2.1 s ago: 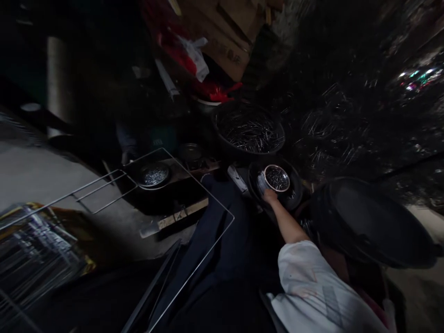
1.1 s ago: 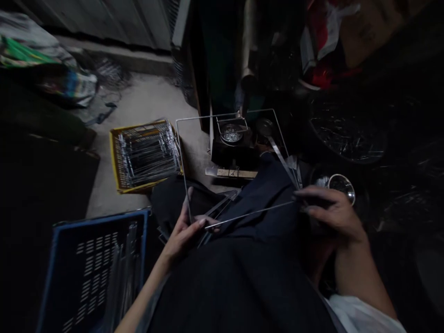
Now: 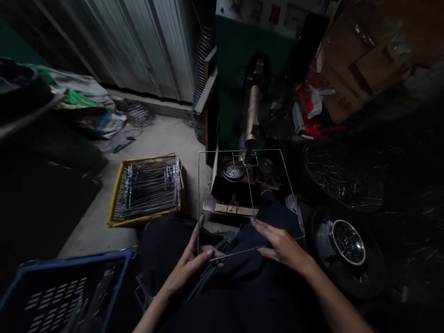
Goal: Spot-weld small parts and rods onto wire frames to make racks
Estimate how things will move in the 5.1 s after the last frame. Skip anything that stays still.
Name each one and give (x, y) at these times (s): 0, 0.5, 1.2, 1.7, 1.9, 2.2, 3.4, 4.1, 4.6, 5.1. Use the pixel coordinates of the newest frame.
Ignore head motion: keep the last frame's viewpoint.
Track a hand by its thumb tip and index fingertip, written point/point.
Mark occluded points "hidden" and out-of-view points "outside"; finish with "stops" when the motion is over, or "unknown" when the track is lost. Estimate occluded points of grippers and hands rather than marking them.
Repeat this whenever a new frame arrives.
rectangular wire frame: (246, 202) (245, 198) (237, 138) (235, 135) (237, 134) (234, 186) hidden hidden (241, 198) (226, 192)
straight metal rod: (250, 191) (250, 190) (240, 138) (238, 138) (239, 139) (239, 195) hidden hidden hidden hidden
small metal pin: hidden hidden hidden hidden hidden hidden hidden hidden (288, 192) (246, 177)
left hand: (212, 247)/(199, 221) (213, 242)/(199, 218) (211, 166)/(202, 149) (208, 164)/(198, 146) (209, 163)/(200, 146) (195, 223)/(191, 200) unknown
right hand: (262, 250)/(252, 220) (261, 245)/(251, 216) (251, 168)/(252, 155) (259, 160)/(264, 151) (273, 153)/(274, 155) (277, 213)/(275, 215) (344, 233)/(342, 231) unknown

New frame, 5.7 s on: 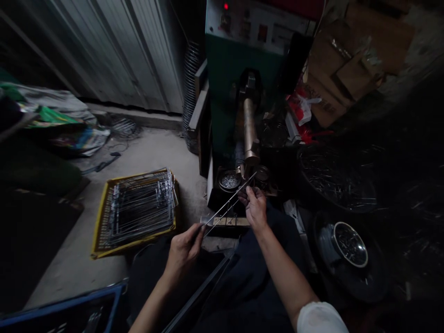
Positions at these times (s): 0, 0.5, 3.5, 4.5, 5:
rectangular wire frame: (229, 205) (227, 204) (240, 199) (241, 202) (244, 197)
small metal pin: hidden hidden hidden (302, 216) (248, 208)
left hand: (206, 229)/(208, 230) (202, 228)/(205, 229) (209, 212)/(207, 217) (215, 215)/(214, 217) (222, 210)/(222, 211)

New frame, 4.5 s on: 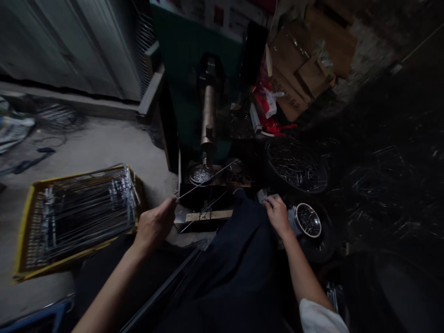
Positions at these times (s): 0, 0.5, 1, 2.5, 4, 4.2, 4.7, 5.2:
rectangular wire frame: (205, 192) (210, 188) (214, 179) (214, 168) (222, 168) (224, 174) (124, 223) (82, 204)
small metal pin: (264, 201) (213, 198) (204, 182) (206, 171) hidden hidden hidden hidden
left hand: (174, 207)/(175, 210) (183, 202)/(184, 203) (189, 195)/(190, 199) (191, 186)/(194, 187) (197, 177)/(197, 183) (197, 180)/(197, 186) (52, 242)/(61, 246) (71, 227)/(65, 230)
right hand: (264, 201)/(261, 203) (214, 198)/(212, 200) (203, 180)/(204, 183) (207, 171)/(208, 174) (244, 206)/(242, 204) (250, 210)/(247, 207) (247, 208)/(250, 204) (238, 206)/(242, 204)

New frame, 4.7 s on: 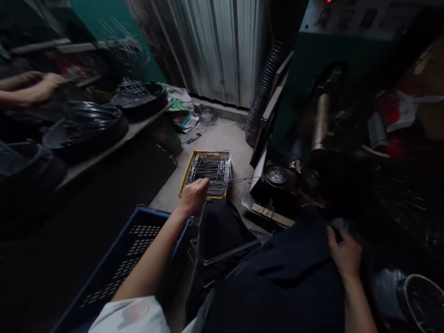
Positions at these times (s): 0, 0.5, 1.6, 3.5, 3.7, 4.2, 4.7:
rectangular wire frame: (231, 190) (211, 169) (209, 169) hidden hidden hidden hidden
small U-shaped wire piece: hidden hidden hidden hidden hidden outside (357, 287)
left hand: (209, 185)/(209, 188) (206, 179)/(203, 180) (189, 189)/(189, 191) unknown
right hand: (329, 229)/(330, 226) (315, 221)/(319, 221) (314, 219)/(319, 220) outside (426, 228)/(432, 234) outside (360, 295)/(364, 302)

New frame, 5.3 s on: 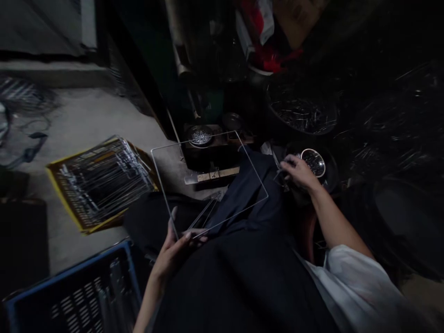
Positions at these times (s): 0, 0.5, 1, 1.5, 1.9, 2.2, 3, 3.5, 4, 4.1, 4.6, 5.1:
rectangular wire frame: (210, 185) (222, 181) (224, 180) (228, 178) (228, 177) (227, 177) (226, 171) (227, 170) (225, 170) (225, 171) (213, 183) (206, 182)
small U-shaped wire piece: (280, 166) (217, 151) (212, 143) (216, 137) (214, 134) (212, 133) (213, 126) (213, 124) (214, 124) (213, 126) (197, 135) (188, 132)
left hand: (196, 233)/(176, 210) (204, 228)/(189, 209) (202, 225)/(189, 208) (205, 224)/(192, 206) (206, 224)/(192, 204) (204, 223)/(192, 203) (205, 219)/(192, 199) (205, 218)/(191, 197) (207, 219)/(193, 200) (208, 219)/(194, 197) (196, 234)/(184, 216) (187, 235)/(174, 215)
right hand: (279, 163)/(282, 165) (220, 139)/(223, 143) (211, 129)/(218, 135) (216, 123)/(222, 127) (214, 119)/(220, 123) (213, 118)/(219, 122) (213, 109)/(220, 114) (213, 107)/(218, 112) (212, 107)/(218, 112) (212, 108)/(217, 113) (209, 105)/(216, 118) (200, 103)/(208, 117)

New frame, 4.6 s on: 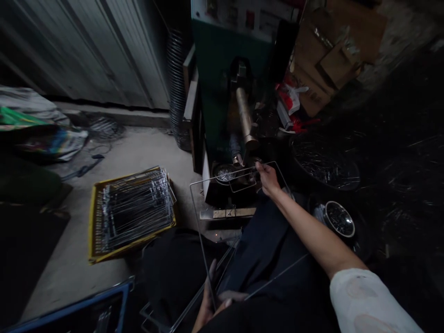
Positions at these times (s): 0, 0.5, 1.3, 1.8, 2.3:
rectangular wire frame: (250, 231) (245, 229) hidden hidden (244, 220)
right hand: (257, 160)/(258, 170) (249, 158)/(251, 168) (336, 200)/(335, 202) (315, 221)/(318, 221) (325, 229)/(324, 227)

